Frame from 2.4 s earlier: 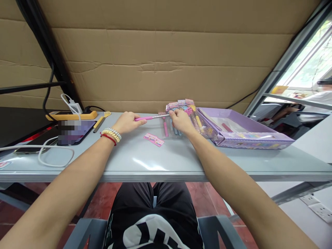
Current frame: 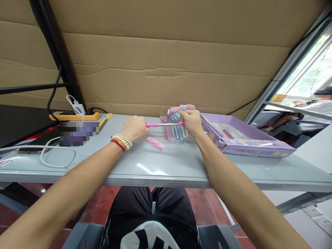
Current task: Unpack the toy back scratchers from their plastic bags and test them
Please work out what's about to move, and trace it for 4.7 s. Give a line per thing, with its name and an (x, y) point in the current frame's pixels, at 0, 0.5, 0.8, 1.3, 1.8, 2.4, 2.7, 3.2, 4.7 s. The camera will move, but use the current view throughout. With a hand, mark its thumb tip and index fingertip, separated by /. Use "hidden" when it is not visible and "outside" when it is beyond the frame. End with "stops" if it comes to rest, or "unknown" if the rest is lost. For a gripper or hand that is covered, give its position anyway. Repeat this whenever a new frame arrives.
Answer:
pink telescopic back scratcher: (162, 124) (164, 126) (175, 120) (180, 127) (174, 130) (174, 131) (174, 132) (172, 133) (171, 135)
left hand: (144, 128)/(142, 130) (146, 129)/(143, 131) (162, 131)/(153, 133) (173, 160)/(169, 159) (168, 166)/(168, 161) (167, 167)/(167, 162) (167, 167)/(168, 161) (170, 168)/(169, 161) (171, 168)/(171, 165)
right hand: (179, 113)/(188, 121) (178, 116)/(185, 121) (193, 100)/(192, 108) (186, 86)/(186, 113) (166, 94)/(175, 116) (168, 100)/(175, 121) (167, 102)/(175, 123) (177, 92)/(170, 115) (158, 92)/(168, 109)

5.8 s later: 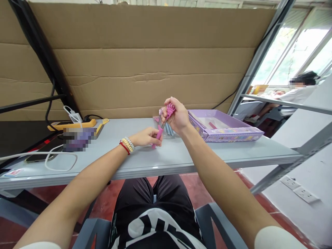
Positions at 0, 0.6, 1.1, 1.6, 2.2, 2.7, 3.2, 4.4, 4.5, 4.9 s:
pink telescopic back scratcher: (162, 127) (148, 124) (147, 126) (145, 127) (148, 124) (151, 121) (161, 112) (160, 115) stops
left hand: (162, 144)/(160, 143) (147, 126)/(147, 126) (144, 127)/(148, 127) (149, 128)/(150, 131) (150, 124)/(149, 127) (149, 123)/(147, 128) (118, 116)/(119, 117) (113, 120)/(114, 120) stops
right hand: (168, 94)/(166, 103) (158, 115)/(158, 118) (156, 127)/(157, 122) (156, 128)/(156, 126) (156, 116)/(160, 124) (160, 109)/(162, 117) (219, 102)/(211, 109) (225, 105)/(218, 112) stops

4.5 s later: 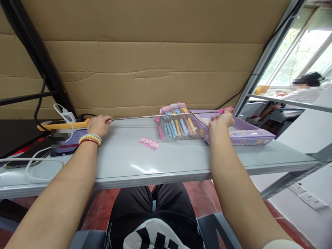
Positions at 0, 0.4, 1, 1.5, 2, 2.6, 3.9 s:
pink telescopic back scratcher: (161, 116) (160, 115) (160, 113) (147, 121) (145, 124) (149, 125) (167, 110)
left hand: (110, 120)/(112, 120) (110, 121)/(112, 120) (110, 117)/(114, 116) (143, 122)/(143, 123) (145, 124)/(146, 126) (151, 126)/(151, 127) (104, 111)/(107, 111)
right hand: (233, 106)/(226, 113) (230, 107)/(226, 112) (224, 108)/(220, 110) (164, 111)/(166, 118) (156, 118)/(157, 123) (157, 120)/(159, 124) (238, 106)/(231, 112)

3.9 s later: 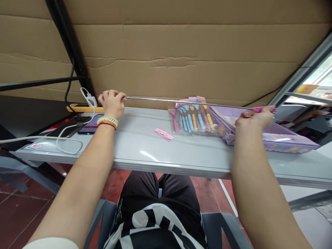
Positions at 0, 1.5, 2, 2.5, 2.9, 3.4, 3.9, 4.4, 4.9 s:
pink telescopic back scratcher: (186, 102) (180, 106) (175, 107) (169, 111) (162, 116) (161, 115) (163, 116) (163, 115) (162, 112)
left hand: (123, 98)/(125, 98) (137, 107)/(139, 108) (146, 110)/(148, 112) (155, 114)/(156, 118) (163, 116)/(161, 123) (163, 115)/(160, 121) (165, 117)/(162, 120) (165, 116)/(161, 121) (164, 115)/(156, 117)
right hand: (272, 104)/(262, 111) (238, 109)/(249, 108) (222, 103)/(230, 103) (199, 97)/(199, 105) (174, 107)/(172, 115) (172, 110)/(171, 117) (175, 108)/(173, 113) (177, 106)/(171, 111) (179, 106)/(175, 113)

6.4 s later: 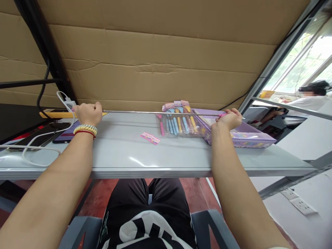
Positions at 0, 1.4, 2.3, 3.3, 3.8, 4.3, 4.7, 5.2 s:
pink telescopic back scratcher: (158, 113) (145, 122) (146, 123) (141, 116) (142, 115) (143, 115) (141, 111) (127, 101)
clear plastic bag: hidden hidden hidden hidden hidden (217, 126) (213, 101) (152, 133)
left hand: (97, 104)/(100, 112) (150, 113)/(144, 125) (145, 127)/(137, 128) (138, 120)/(130, 126) (140, 119)/(132, 125) (141, 119)/(132, 125) (140, 116)/(132, 122) (129, 106)/(125, 113)

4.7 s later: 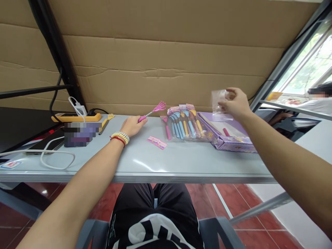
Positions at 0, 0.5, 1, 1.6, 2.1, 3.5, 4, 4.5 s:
pink telescopic back scratcher: (147, 115) (135, 106) (159, 120) (176, 117) (172, 136) (179, 117) (172, 120) (165, 124)
clear plastic bag: (220, 105) (159, 137) (156, 143) (156, 143) (156, 143) (157, 127) (148, 119) (137, 107)
left hand: (147, 120)/(139, 126) (136, 110)/(133, 117) (154, 125)/(149, 128) (157, 129)/(154, 128) (150, 133)/(145, 129) (148, 132)/(149, 122) unknown
right hand: (217, 103)/(224, 91) (155, 132)/(153, 126) (152, 126)/(151, 126) (170, 110)/(173, 119) (166, 150)/(177, 146) (174, 126)/(180, 121) (160, 124)/(173, 126) (156, 132)/(165, 130)

